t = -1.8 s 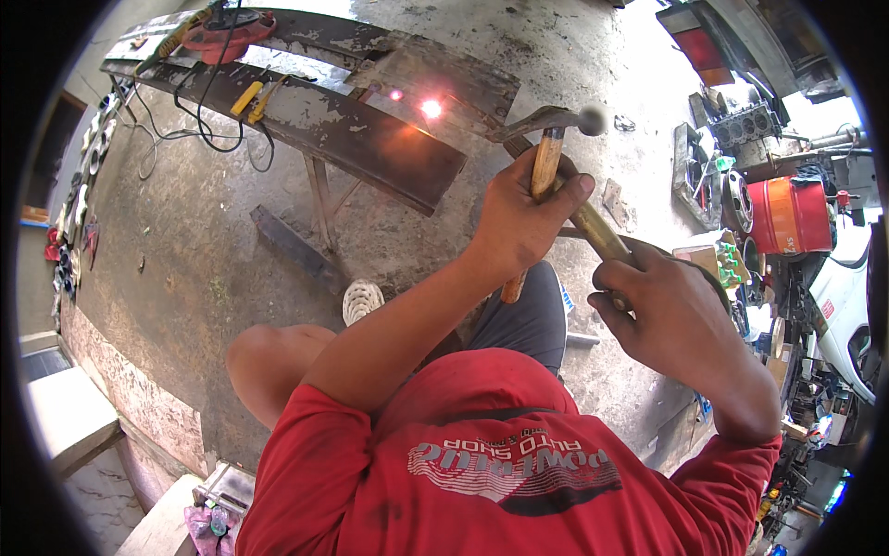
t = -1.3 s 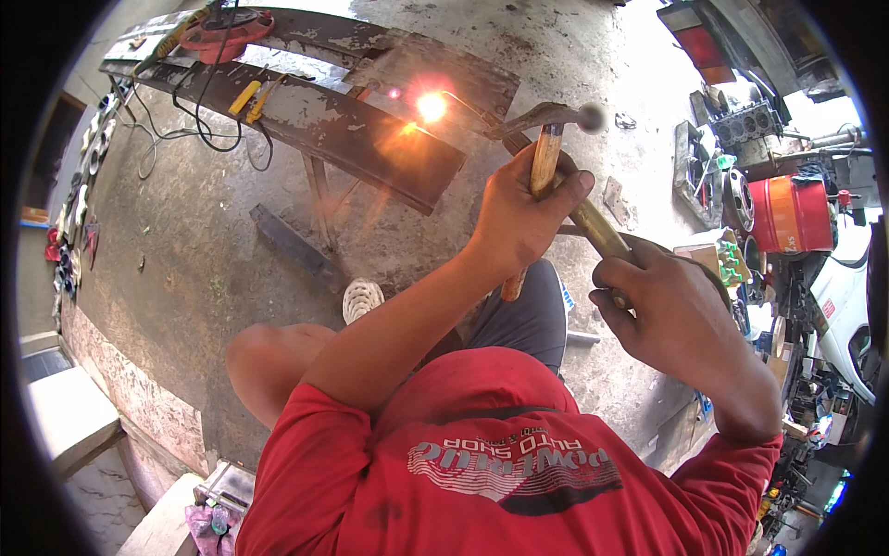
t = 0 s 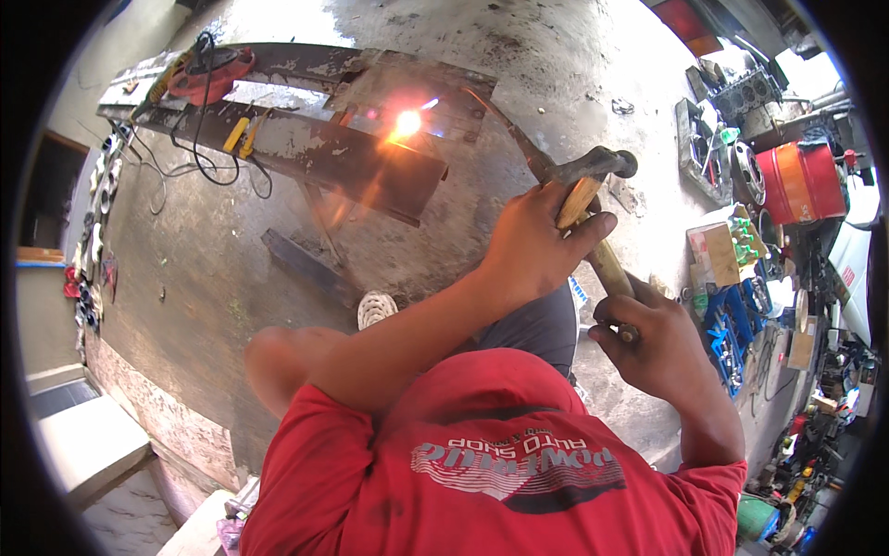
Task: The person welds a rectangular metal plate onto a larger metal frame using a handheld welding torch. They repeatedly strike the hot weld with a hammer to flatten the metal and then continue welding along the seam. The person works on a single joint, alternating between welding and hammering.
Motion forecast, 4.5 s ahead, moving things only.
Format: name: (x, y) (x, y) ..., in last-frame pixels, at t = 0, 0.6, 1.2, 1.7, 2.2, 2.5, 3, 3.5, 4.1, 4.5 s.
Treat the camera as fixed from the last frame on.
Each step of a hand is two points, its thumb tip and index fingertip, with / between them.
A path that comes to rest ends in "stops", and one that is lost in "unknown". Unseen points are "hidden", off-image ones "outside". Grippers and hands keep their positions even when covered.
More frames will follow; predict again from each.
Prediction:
wooden-handled hammer: (579, 195) (612, 198) (232, 165) (431, 217) (521, 268) (519, 283) (520, 329) (570, 417) (335, 383) (124, 267)
brass welding torch with hose: (589, 239) (637, 223) (631, 337) (587, 347) stops
left hand: (604, 218)/(581, 208) (608, 221)/(580, 196) (262, 154)/(257, 127) (432, 257)/(405, 217) (533, 296)/(520, 249) (523, 315)/(524, 269) (512, 361)/(514, 322) (221, 515)/(212, 485) (104, 381)/(104, 364) (45, 269)/(50, 247)
right hand: (597, 333)/(606, 317) (601, 313)/(607, 300) (599, 344)/(603, 341) (588, 320)/(593, 316) (501, 324)/(489, 305) (484, 332)/(473, 306) (508, 357)/(508, 349) (563, 433)/(565, 425) (357, 404)/(389, 400) (157, 304)/(183, 299)

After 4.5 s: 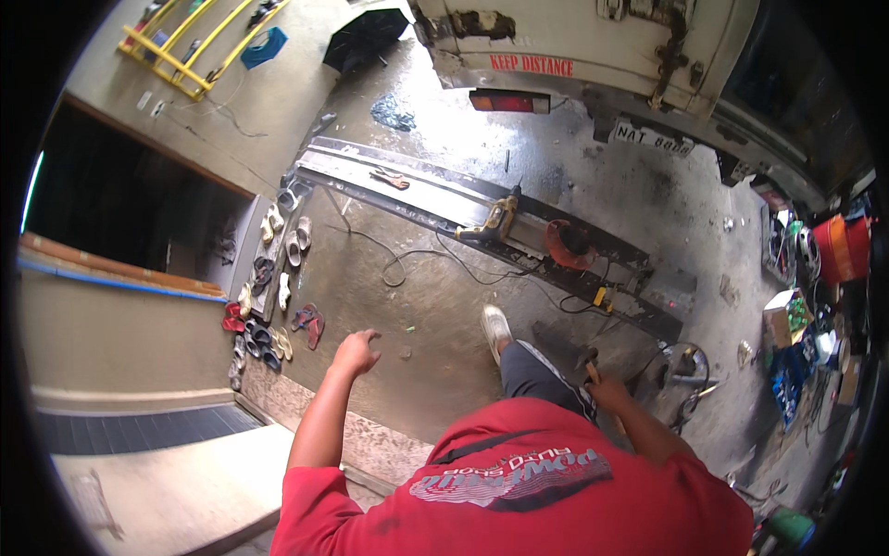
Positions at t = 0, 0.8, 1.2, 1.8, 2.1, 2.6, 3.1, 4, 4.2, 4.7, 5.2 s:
wooden-handled hammer: (593, 373) (462, 205) (458, 211) (450, 216) stops
rusty locking pliers: (390, 178) (390, 178) (398, 182) (395, 177) (472, 249) (581, 387) (647, 390) (684, 348) (684, 346) (684, 333) (682, 333)
left hand: (377, 354)/(376, 334) (371, 204)/(379, 196) (391, 188)/(395, 187) (392, 195)/(395, 192) (457, 274)/(460, 266) (556, 389)/(552, 387) (618, 405)/(620, 401) (582, 407)/(562, 394) (592, 409)/(571, 399) stops
right hand: (585, 385)/(590, 381) (468, 233)/(478, 222) (447, 240)/(468, 225) (407, 263)/(426, 258) (425, 276)/(431, 273) (535, 390)/(550, 392) (629, 395)/(618, 386) (675, 365)/(672, 362) (676, 362)/(673, 356) (675, 350)/(672, 348) (673, 351)/(674, 345)

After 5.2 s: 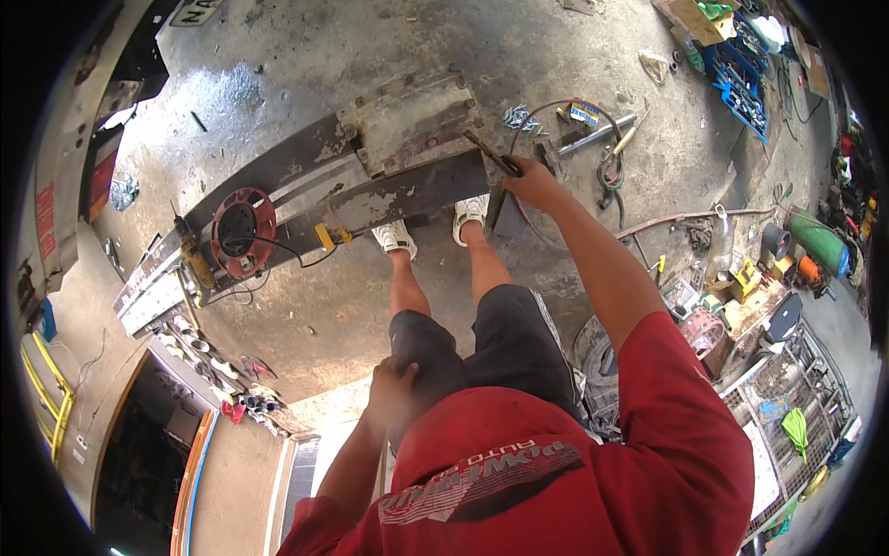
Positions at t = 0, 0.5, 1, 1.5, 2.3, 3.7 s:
rusty locking pliers: (495, 156) (514, 165) (443, 306) (400, 317) (399, 315) (518, 186)
left hand: (422, 373)/(406, 355) (429, 348)/(409, 334) (418, 260)/(425, 266) (336, 273)/(346, 291) (324, 273)/(336, 296) (444, 298)/(415, 273)
right hand: (504, 181)/(506, 160) (534, 197)/(529, 166) (464, 348)/(450, 295) (466, 321)/(455, 323) (468, 296)/(445, 323) (549, 221)/(540, 191)

